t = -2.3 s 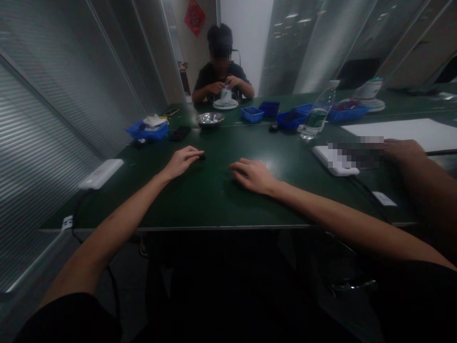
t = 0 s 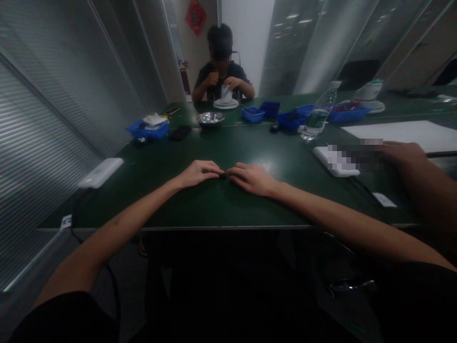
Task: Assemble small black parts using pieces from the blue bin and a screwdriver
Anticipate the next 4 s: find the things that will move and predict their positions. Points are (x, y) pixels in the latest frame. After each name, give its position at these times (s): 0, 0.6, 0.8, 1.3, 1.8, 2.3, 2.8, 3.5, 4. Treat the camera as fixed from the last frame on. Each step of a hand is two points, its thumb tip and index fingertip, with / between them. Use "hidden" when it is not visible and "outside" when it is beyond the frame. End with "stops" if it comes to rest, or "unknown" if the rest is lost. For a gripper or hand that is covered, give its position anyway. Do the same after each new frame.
small black plastic part: (223, 175) (223, 173) (221, 171) (172, 146) (151, 151) (208, 162) (220, 173) stops
left hand: (219, 177)/(225, 174) (218, 174)/(225, 169) (216, 171)/(222, 169) (169, 147)/(172, 145) (150, 153)/(149, 150) (203, 164)/(208, 160) (216, 174)/(221, 172) stops

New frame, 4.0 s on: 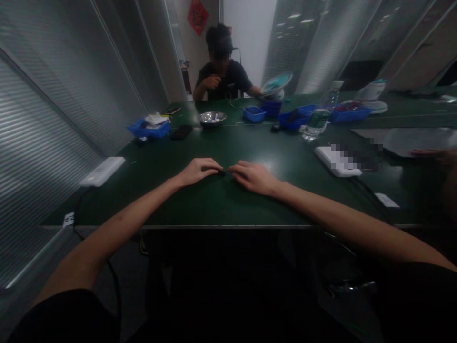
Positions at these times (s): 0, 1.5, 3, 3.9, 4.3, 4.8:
small black plastic part: (222, 172) (200, 156) (221, 172) (146, 154) stops
left hand: (217, 172)/(223, 170) (196, 157)/(200, 154) (217, 172)/(224, 170) (145, 155)/(145, 154) (145, 154)/(144, 154) (148, 153)/(148, 152)

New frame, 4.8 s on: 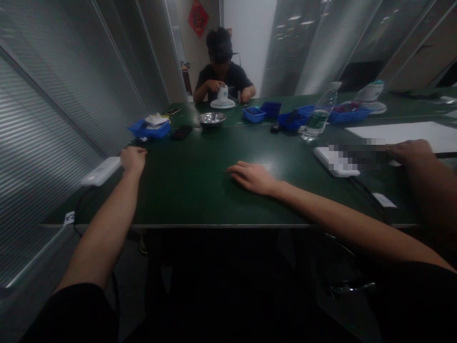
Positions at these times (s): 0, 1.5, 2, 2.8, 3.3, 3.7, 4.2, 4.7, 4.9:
small black plastic part: (146, 152) (220, 172) (221, 174) (220, 172) (221, 172) (220, 172) (196, 157) (160, 155) (149, 154)
left hand: (148, 153)/(148, 152) (216, 174)/(221, 167) (217, 175)/(223, 171) (216, 175)/(221, 171) (217, 176)/(224, 167) (216, 175)/(220, 172) (193, 160)/(196, 157) unknown

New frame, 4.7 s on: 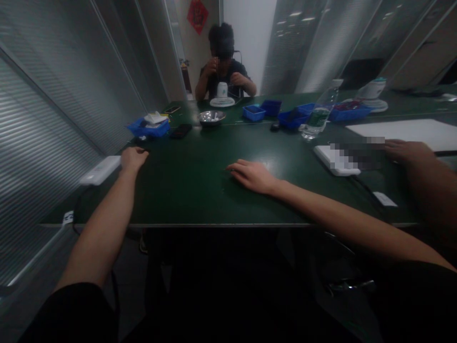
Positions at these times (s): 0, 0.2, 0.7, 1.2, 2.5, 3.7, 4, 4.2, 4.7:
small black plastic part: (160, 154) (148, 153) (147, 151) (149, 151) (192, 157) (218, 171) (220, 173) stops

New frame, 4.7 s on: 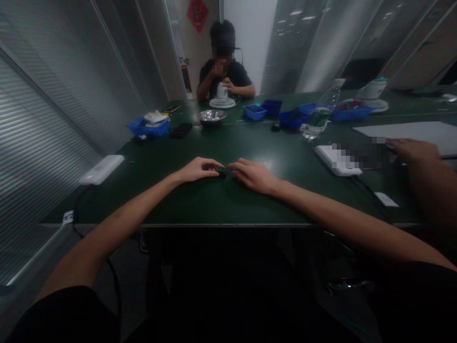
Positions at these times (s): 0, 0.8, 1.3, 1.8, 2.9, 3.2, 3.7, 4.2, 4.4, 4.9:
small black plastic part: (222, 173) (217, 171) (170, 151) (153, 150) stops
left hand: (218, 175)/(223, 168) (214, 172)/(216, 170) (170, 154)/(169, 151) (152, 152)/(150, 151) stops

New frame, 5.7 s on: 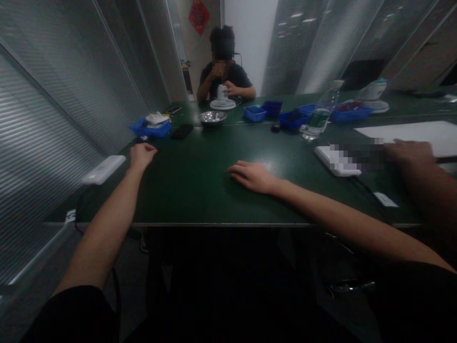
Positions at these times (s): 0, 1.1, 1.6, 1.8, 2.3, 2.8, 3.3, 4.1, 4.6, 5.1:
small black plastic part: (158, 152) (158, 152) (160, 151) (169, 151) (199, 158) (219, 171) (219, 172) stops
left hand: (156, 152)/(155, 150) (156, 153)/(155, 151) (159, 154)/(158, 151) (168, 154)/(168, 151) (196, 161)/(198, 158) (214, 171)/(219, 169) (215, 172)/(220, 171) (216, 174)/(221, 171) stops

